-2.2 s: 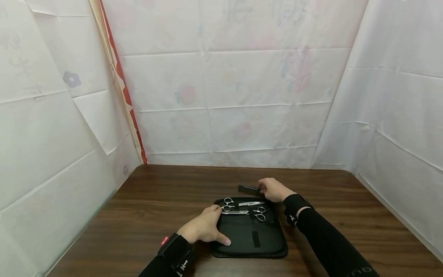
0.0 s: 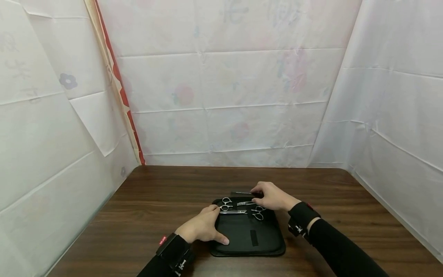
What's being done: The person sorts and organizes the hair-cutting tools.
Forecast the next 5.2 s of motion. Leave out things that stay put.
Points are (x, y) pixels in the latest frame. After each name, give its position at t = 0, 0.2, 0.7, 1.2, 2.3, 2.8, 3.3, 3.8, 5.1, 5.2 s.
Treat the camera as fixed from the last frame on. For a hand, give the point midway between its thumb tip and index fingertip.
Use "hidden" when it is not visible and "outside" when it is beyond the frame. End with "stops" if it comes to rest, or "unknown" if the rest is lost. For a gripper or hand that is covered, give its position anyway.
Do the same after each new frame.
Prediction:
black tail comb: (252, 195) (250, 196) (249, 198) (244, 202) (242, 208) (239, 211) (238, 215) (239, 215) (236, 209) (236, 209)
right hand: (246, 197) (245, 198) (243, 200) (242, 205) (239, 210) (234, 214) (233, 217) (234, 219) (258, 205) (259, 206)

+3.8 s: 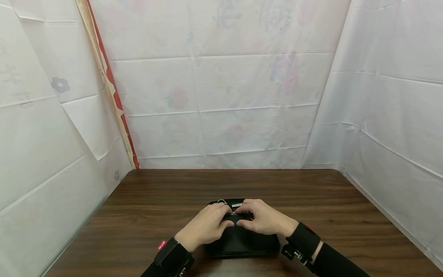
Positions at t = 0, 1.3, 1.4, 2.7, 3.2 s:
black tail comb: (234, 216) (231, 210) (231, 210) (228, 209) hidden
left hand: (227, 221) (212, 216) (211, 215) (208, 215) unknown
right hand: (230, 220) (253, 206) (254, 207) (251, 225) unknown

